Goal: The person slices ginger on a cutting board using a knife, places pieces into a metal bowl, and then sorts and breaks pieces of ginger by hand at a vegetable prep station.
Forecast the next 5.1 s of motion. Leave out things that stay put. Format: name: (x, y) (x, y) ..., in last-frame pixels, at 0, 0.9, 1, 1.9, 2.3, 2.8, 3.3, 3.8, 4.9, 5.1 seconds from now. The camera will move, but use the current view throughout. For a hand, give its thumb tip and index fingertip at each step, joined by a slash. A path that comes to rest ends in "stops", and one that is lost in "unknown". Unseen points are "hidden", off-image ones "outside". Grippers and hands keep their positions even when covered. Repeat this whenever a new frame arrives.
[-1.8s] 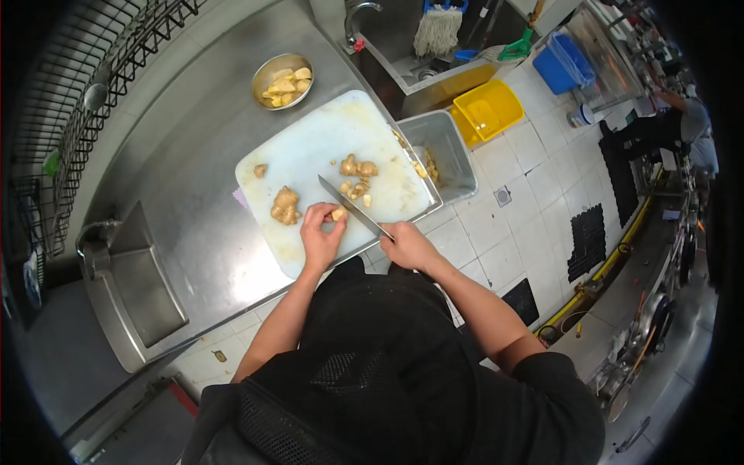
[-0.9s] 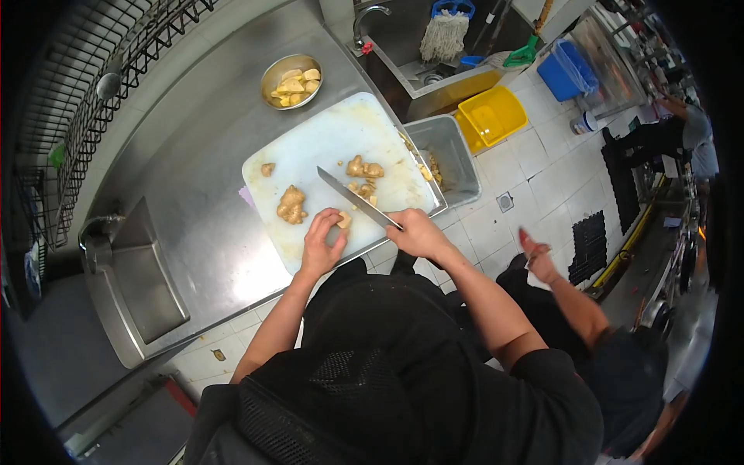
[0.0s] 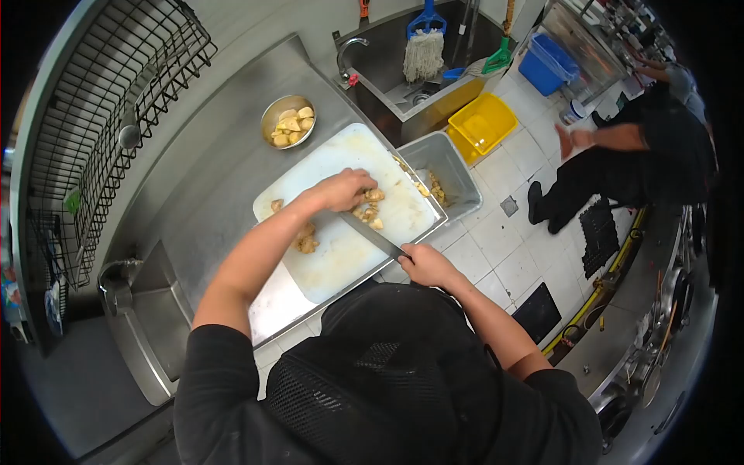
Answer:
steel cleaver knife: (373, 236) (402, 204) (397, 209) (380, 231) (367, 198) (391, 213) (394, 208) (387, 240) (365, 217) (363, 225)
knobbly ginger piece: (372, 194) (355, 219) (360, 221) (362, 226) (341, 217) (304, 188) stops
small ginger knob: hidden hidden hidden hidden (370, 214) (374, 213) (357, 203) (332, 189) (311, 164) (311, 164)
large ginger root: (306, 239) (306, 239) (306, 239) (306, 239) (306, 239) (306, 239) (306, 239) (306, 239) (351, 234) (349, 236)
left hand: (362, 194)/(372, 179) (348, 225)/(349, 209) (350, 227)/(350, 213) (367, 231)/(361, 220) (342, 222)/(337, 208) (375, 213)/(375, 203) (358, 208)/(354, 199) (323, 208)/(330, 184) (346, 233)/(339, 219) (345, 237)/(341, 222)
right hand: (400, 256)/(406, 256) (429, 230)/(433, 230) (422, 239)/(427, 236) (421, 265)/(420, 258) (399, 229)/(401, 224) (428, 245)/(427, 236) (432, 238)/(432, 232) (415, 255)/(418, 254) (403, 243)/(406, 237) (400, 250)/(403, 244)

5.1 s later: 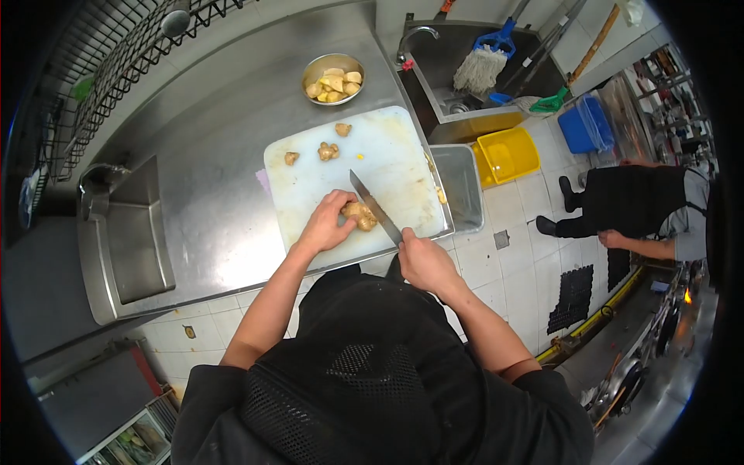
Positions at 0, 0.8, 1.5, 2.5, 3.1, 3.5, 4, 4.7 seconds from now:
steel cleaver knife: (377, 209) (358, 196) (386, 222) (392, 206) (389, 209) (375, 210) (370, 215) (360, 194)
large ginger root: (359, 215) (359, 214) (373, 221) (358, 210) stops
left hand: (352, 214)/(353, 198) (356, 218)/(354, 201) (369, 225)/(367, 208) (357, 210)/(350, 201) (358, 220)/(353, 204) (351, 217)/(346, 196) stops
right hand: (405, 247)/(409, 242) (385, 232)/(385, 225) (417, 261)/(419, 255) (417, 244)/(422, 240) (414, 248)/(419, 245) (400, 251)/(404, 245) (403, 260)/(402, 253) (382, 228)/(385, 220)

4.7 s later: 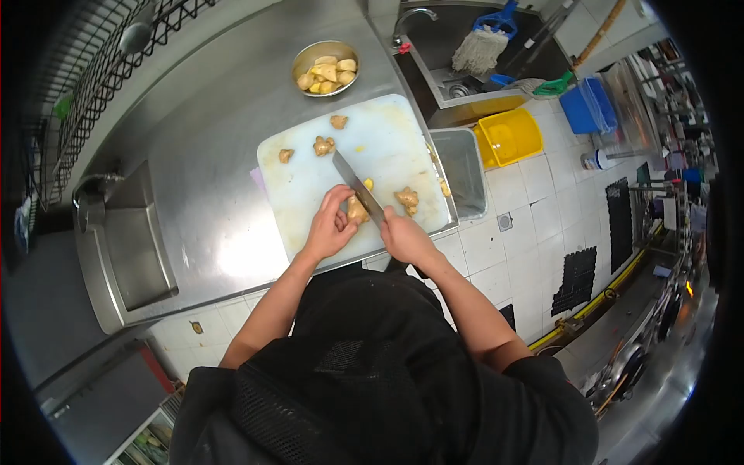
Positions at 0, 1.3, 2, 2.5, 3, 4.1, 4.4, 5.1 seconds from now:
steel cleaver knife: (360, 189) (370, 213) (376, 215) (357, 191) (375, 217) (373, 216) (378, 221) (375, 195)
left hand: (355, 217)/(352, 193) (354, 207)/(355, 200) (355, 206)/(355, 203) (352, 206)/(350, 204) (353, 200)/(355, 197) (357, 207)/(353, 201) (357, 209)/(353, 203) (352, 224)/(351, 208)
right hand: (385, 225)/(387, 216) (403, 255)/(404, 246) (418, 253)/(418, 244) (391, 223)/(392, 214) (408, 264)/(411, 254) (410, 259)/(412, 249) (416, 262)/(417, 251) (403, 228)/(405, 220)

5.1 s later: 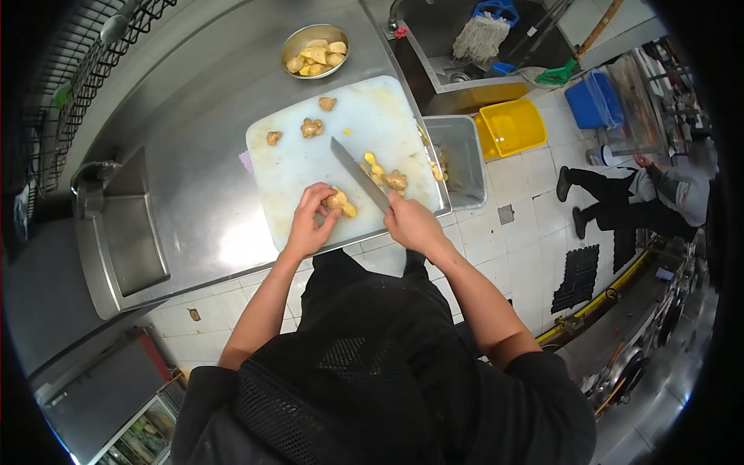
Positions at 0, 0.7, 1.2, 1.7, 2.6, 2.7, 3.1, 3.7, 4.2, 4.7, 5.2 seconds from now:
steel cleaver knife: (362, 177) (356, 172) (355, 185) (346, 194) (341, 188) (344, 195) (341, 186) (347, 171) (344, 198) (344, 200) (351, 181)
right hand: (390, 212)/(393, 204) (382, 222)/(385, 210) (391, 229)/(388, 205) (379, 236)/(380, 213) (384, 237)/(382, 212) (387, 244)/(385, 218) (381, 234)/(381, 216) (381, 213)/(380, 201) (380, 245)/(382, 232) (393, 241)/(392, 230) (381, 218)/(379, 205)

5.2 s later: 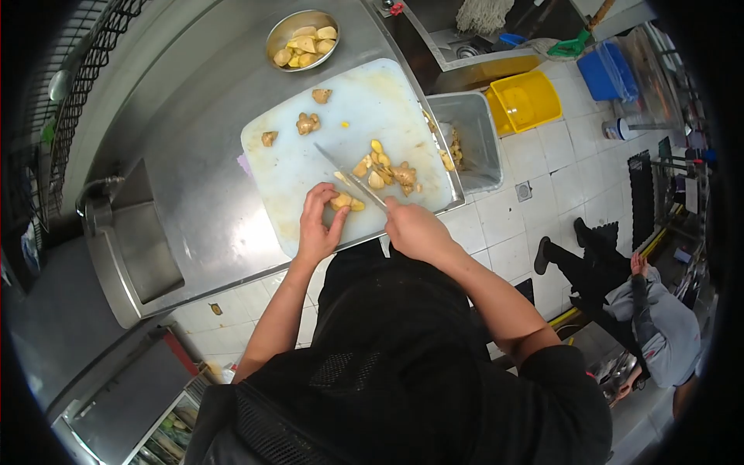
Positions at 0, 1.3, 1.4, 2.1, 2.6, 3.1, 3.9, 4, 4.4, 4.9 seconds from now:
steel cleaver knife: (353, 179) (342, 190) (329, 202) (332, 200) (378, 189) (378, 200) (341, 196) (335, 204) (340, 207) (355, 176)
large ginger root: (346, 202) (337, 212) (336, 214) (338, 208) (346, 200) (344, 200) (340, 201) (340, 201) (343, 202) (347, 203)
left hand: (345, 206)/(336, 190) (339, 219)/(329, 206) (341, 218)/(331, 205) (341, 212)/(330, 200) (345, 207)/(337, 193) (342, 204)/(336, 192) (343, 205)/(335, 194) stops
right hand: (389, 217)/(386, 203) (377, 224)/(376, 211) (377, 241)/(377, 222) (380, 237)/(382, 226) (395, 220)/(395, 224) (393, 230)/(392, 233) (387, 240)/(386, 223) (382, 248)/(378, 221) (381, 248)/(379, 222) (391, 224)/(391, 210)

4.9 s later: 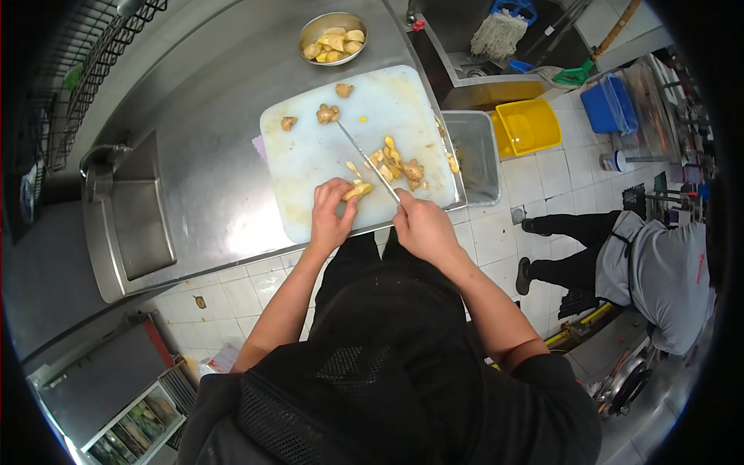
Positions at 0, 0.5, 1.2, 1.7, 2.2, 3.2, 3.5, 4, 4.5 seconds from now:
steel cleaver knife: (370, 163) (378, 170) (380, 173) (376, 191) (387, 183) (356, 213) (351, 209) (341, 188) (347, 180)
large ginger root: (357, 191) (352, 200) (345, 197) (324, 192) (339, 197) (348, 197) (350, 196) (355, 203) (351, 198)
left hand: (353, 194)/(348, 184) (350, 205)/(352, 189) (343, 204)/(349, 186) (313, 187)/(308, 178) (337, 207)/(330, 190) (352, 209)/(342, 192) (354, 213)/(343, 195) (354, 209)/(344, 195) (357, 207)/(345, 194)
right hand: (399, 211)/(400, 199) (402, 205)/(407, 207) (405, 203)/(411, 204) (400, 217)/(406, 218) (404, 216)/(408, 222) (399, 258)/(391, 226) (392, 254)/(390, 225) (381, 230)/(383, 224) (382, 221)/(383, 220)

